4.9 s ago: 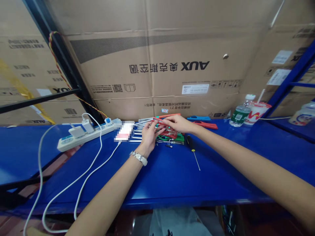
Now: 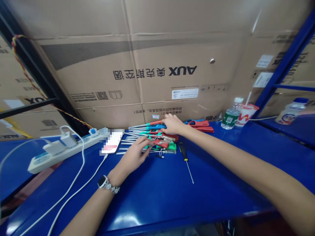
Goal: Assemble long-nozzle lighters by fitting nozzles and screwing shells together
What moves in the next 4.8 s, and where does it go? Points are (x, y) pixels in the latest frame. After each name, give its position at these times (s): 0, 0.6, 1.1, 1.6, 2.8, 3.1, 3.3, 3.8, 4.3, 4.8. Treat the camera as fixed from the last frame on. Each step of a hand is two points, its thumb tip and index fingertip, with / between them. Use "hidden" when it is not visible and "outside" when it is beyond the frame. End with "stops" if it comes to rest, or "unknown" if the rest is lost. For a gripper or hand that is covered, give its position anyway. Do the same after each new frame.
black and yellow screwdriver: (186, 158) (186, 158) (184, 156) (183, 154) (172, 142) (172, 142) (171, 142) (165, 144) stops
blue long-nozzle lighter: (157, 127) (161, 133) (162, 164) (165, 164) (158, 168) (157, 169) (157, 168) (155, 170) (150, 178) (150, 178)
left hand: (151, 146)/(155, 147) (154, 149)/(157, 141) (161, 170)/(164, 163) (174, 168)/(173, 161) (168, 170)/(166, 164) (169, 171)/(166, 165) (168, 171)/(165, 164) (168, 171)/(166, 162) (165, 157)/(164, 149) (171, 135)/(165, 132)
right hand: (162, 129)/(163, 126) (169, 138)/(169, 141) (172, 155)/(171, 155) (180, 154)/(187, 156) (165, 148)/(171, 146) (164, 148)/(170, 145) (163, 150)/(167, 146) (158, 151)/(169, 149) (161, 151)/(159, 149) (157, 153)/(163, 148)

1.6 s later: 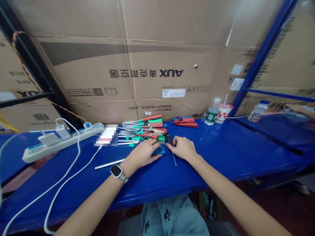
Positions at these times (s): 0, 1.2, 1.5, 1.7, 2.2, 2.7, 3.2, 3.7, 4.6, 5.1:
black and yellow screwdriver: (170, 144) (160, 131) (160, 131) (159, 131) (154, 132) stops
blue long-nozzle lighter: (155, 152) (148, 154) (148, 154) (147, 153) (146, 154) (142, 156) stops
left hand: (162, 154)/(161, 149) (157, 156)/(155, 152) (157, 156)/(155, 152) (157, 156)/(155, 151) (157, 156)/(155, 150) (154, 143)/(153, 138) (159, 125)/(154, 123) (156, 124)/(154, 124) (156, 124)/(159, 125) (158, 126)/(159, 124)
right hand: (168, 144)/(174, 146) (154, 136)/(159, 135) (153, 136)/(158, 135) (152, 137)/(156, 135) (148, 137)/(158, 137) (151, 138)/(150, 138) (148, 140)/(153, 137) (148, 139)/(150, 137) (149, 138)/(152, 139) (150, 138)/(151, 139)

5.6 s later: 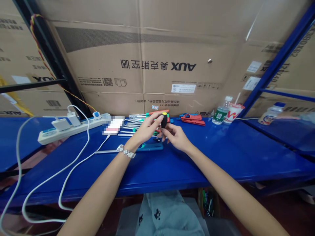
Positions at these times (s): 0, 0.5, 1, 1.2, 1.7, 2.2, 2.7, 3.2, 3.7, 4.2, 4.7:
black and yellow screwdriver: (164, 123) (164, 124) (163, 124) (163, 123) (163, 123) (163, 123) (163, 124) (162, 124) (162, 124) (172, 121) (176, 137)
blue long-nozzle lighter: (149, 147) (149, 147) (149, 147) (149, 147) (149, 147) (149, 147) (149, 147) (149, 147) (149, 147) (151, 148) (156, 148)
left hand: (165, 117)/(167, 119) (166, 119)/(166, 119) (168, 120)/(166, 120) (171, 122)/(163, 117) (168, 119)/(165, 116) (167, 119)/(167, 117) (169, 120)/(168, 118) (167, 120)/(166, 118) (166, 121)/(163, 117) (159, 137)/(159, 136) (162, 143)/(161, 145)
right hand: (160, 129)/(159, 130) (158, 132)/(157, 131) (158, 131)/(159, 132) (157, 130)/(161, 130) (158, 129)/(163, 132) (158, 130)/(161, 133) (158, 130)/(161, 133) (158, 130)/(158, 131) (157, 131)/(160, 131) (166, 126)/(167, 129) (173, 137)/(178, 141)

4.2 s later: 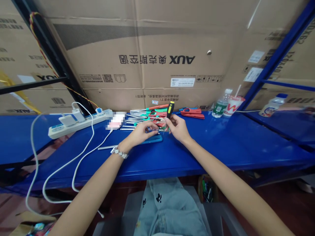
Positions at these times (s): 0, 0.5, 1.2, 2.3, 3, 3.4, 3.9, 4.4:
black and yellow screwdriver: (169, 113) (174, 130) (174, 127) stops
blue long-nozzle lighter: (151, 140) (155, 140) (159, 124) (163, 141) (164, 133) (162, 123) (156, 125) (165, 146)
left hand: (159, 130)/(158, 129) (162, 136)/(161, 137) (162, 118)/(161, 121) (156, 118)/(153, 126) (149, 126)/(150, 129) (152, 130)/(155, 125) (146, 113)/(145, 123) (150, 115)/(149, 124)
right hand: (165, 119)/(166, 122) (173, 130)/(177, 134) (159, 124)/(157, 121) (155, 120)/(156, 120) (163, 114)/(165, 117) (173, 110)/(178, 114) (161, 121)/(163, 127) (149, 129)/(152, 135)

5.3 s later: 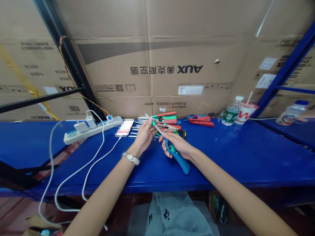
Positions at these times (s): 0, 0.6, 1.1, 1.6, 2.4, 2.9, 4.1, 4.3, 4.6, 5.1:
blue long-nozzle lighter: (176, 155) (176, 157) (177, 155) (177, 155) (167, 145) (164, 129) (166, 126) (164, 125) (161, 123) (161, 123)
left hand: (154, 117)/(155, 121) (149, 112)/(149, 113) (146, 116)/(149, 120) (149, 131)/(152, 128) (159, 122)/(158, 126) (161, 125)/(161, 125) (157, 117)/(155, 120) (155, 116)/(153, 120) (151, 115)/(149, 120) (150, 115)/(147, 119)
right hand: (160, 132)/(160, 140) (159, 133)/(161, 141) (162, 131)/(163, 138) (162, 132)/(163, 139) (161, 134)/(156, 138) (162, 132)/(159, 126) (162, 114)/(157, 116) (164, 117)/(157, 114) stops

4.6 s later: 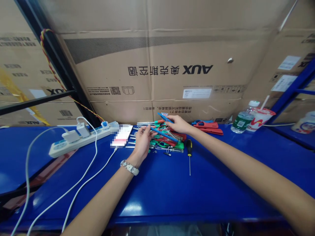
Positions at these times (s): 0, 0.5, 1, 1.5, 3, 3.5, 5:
blue long-nozzle lighter: (165, 135) (165, 135) (160, 131) (192, 138) (215, 134) stops
blue lighter shell half: (166, 118) (167, 118) (168, 125) (190, 137) (216, 134) stops
orange long-nozzle lighter: (162, 121) (162, 121) (162, 121) (162, 121) (162, 121) (166, 120) (183, 176)
left hand: (152, 123)/(150, 128) (151, 123)/(148, 128) (155, 124)/(153, 126) (184, 133)/(179, 132) (175, 137)/(176, 139) (155, 138)/(157, 140) (160, 131)/(157, 139)
right hand: (165, 123)/(161, 122) (164, 125)/(161, 121) (164, 129)/(160, 126) (188, 143)/(180, 130) (189, 129)/(186, 127) (171, 120)/(169, 120) (161, 147)/(161, 154)

